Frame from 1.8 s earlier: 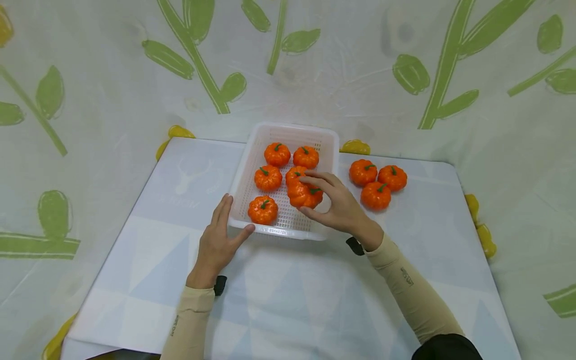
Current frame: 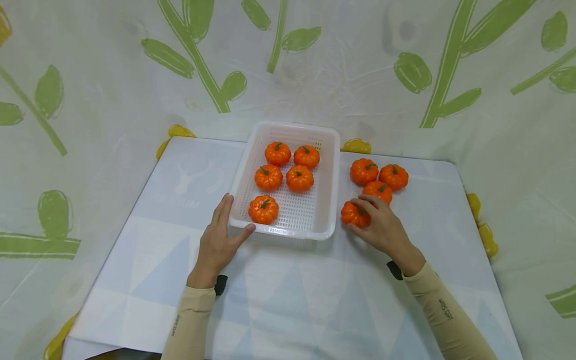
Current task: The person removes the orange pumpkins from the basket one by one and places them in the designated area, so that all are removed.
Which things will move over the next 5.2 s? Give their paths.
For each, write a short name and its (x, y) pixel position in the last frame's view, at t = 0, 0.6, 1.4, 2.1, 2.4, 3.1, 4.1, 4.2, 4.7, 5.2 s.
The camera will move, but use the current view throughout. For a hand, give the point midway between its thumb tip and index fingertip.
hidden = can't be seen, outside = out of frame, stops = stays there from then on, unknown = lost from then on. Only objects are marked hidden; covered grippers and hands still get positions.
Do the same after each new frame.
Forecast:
small orange pumpkin: (356, 214) (357, 218) (357, 217) (354, 226) stops
right hand: (350, 216) (351, 218) (351, 216) (347, 199) (343, 191) (321, 179) (296, 169) (295, 168) (291, 173) (293, 180)

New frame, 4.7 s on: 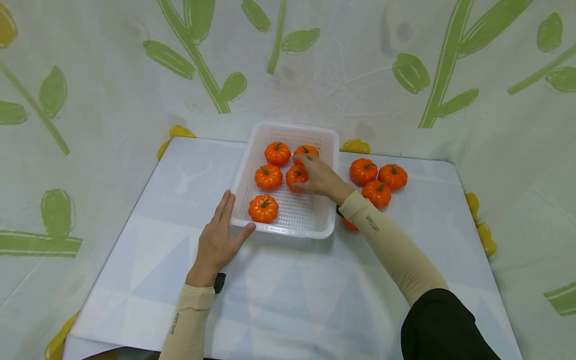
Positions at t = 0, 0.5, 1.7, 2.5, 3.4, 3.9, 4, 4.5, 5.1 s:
small orange pumpkin: (299, 178) (299, 178) (296, 176) (295, 170) (302, 170) (317, 172) (322, 172) (345, 176) (372, 191)
right hand: (291, 172) (293, 179) (290, 178) (290, 170) (296, 171) (312, 172) (317, 172) (341, 177) (368, 191)

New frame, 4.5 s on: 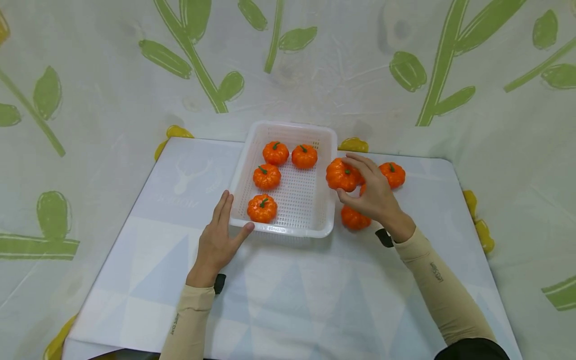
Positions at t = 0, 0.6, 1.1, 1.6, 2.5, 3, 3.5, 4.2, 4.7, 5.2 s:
small orange pumpkin: (343, 175) (373, 189) (390, 199) (396, 211) (389, 220) (388, 219) (386, 218) stops
right hand: (339, 175) (367, 190) (384, 201) (393, 211) (387, 220) (384, 221) (384, 220) (389, 208) (371, 189) (342, 167)

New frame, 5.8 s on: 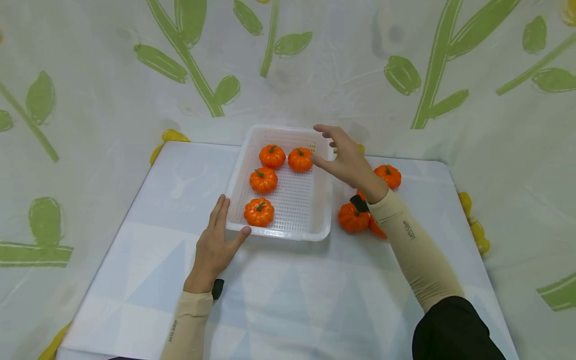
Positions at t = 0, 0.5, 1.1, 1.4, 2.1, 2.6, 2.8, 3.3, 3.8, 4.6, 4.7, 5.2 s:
small orange pumpkin: (301, 160) (301, 160) (301, 160) (299, 159) (299, 159) (299, 160) (298, 160) (296, 158) (295, 156) (302, 154) (304, 155) (323, 161)
right hand: (311, 143) (297, 138) (292, 150) (292, 153) (292, 157) (292, 161) (291, 161) (289, 158) (288, 156) (295, 153) (297, 154) (319, 164)

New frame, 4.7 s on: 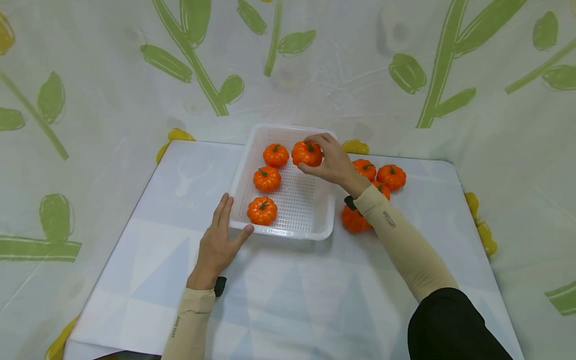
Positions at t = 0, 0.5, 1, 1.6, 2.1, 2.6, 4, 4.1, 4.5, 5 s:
small orange pumpkin: (307, 154) (325, 160) (352, 168) (382, 180) (415, 193) (427, 216) (422, 229) stops
right hand: (300, 153) (322, 163) (350, 171) (381, 181) (413, 192) (423, 214) (418, 226) (420, 224) (419, 211) (396, 198)

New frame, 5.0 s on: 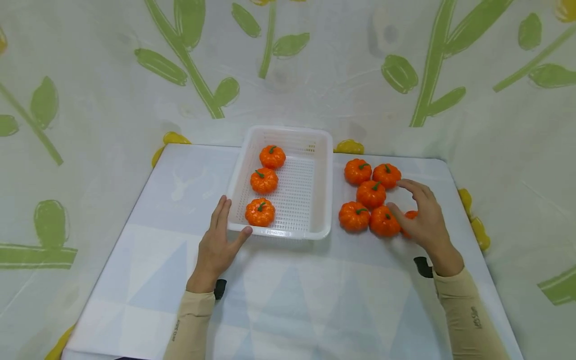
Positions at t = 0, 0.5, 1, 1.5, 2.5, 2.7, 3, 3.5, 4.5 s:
right hand: (392, 196) (355, 185) (316, 183) (287, 165) (252, 194) (253, 201) (253, 211) (254, 217) (253, 215)

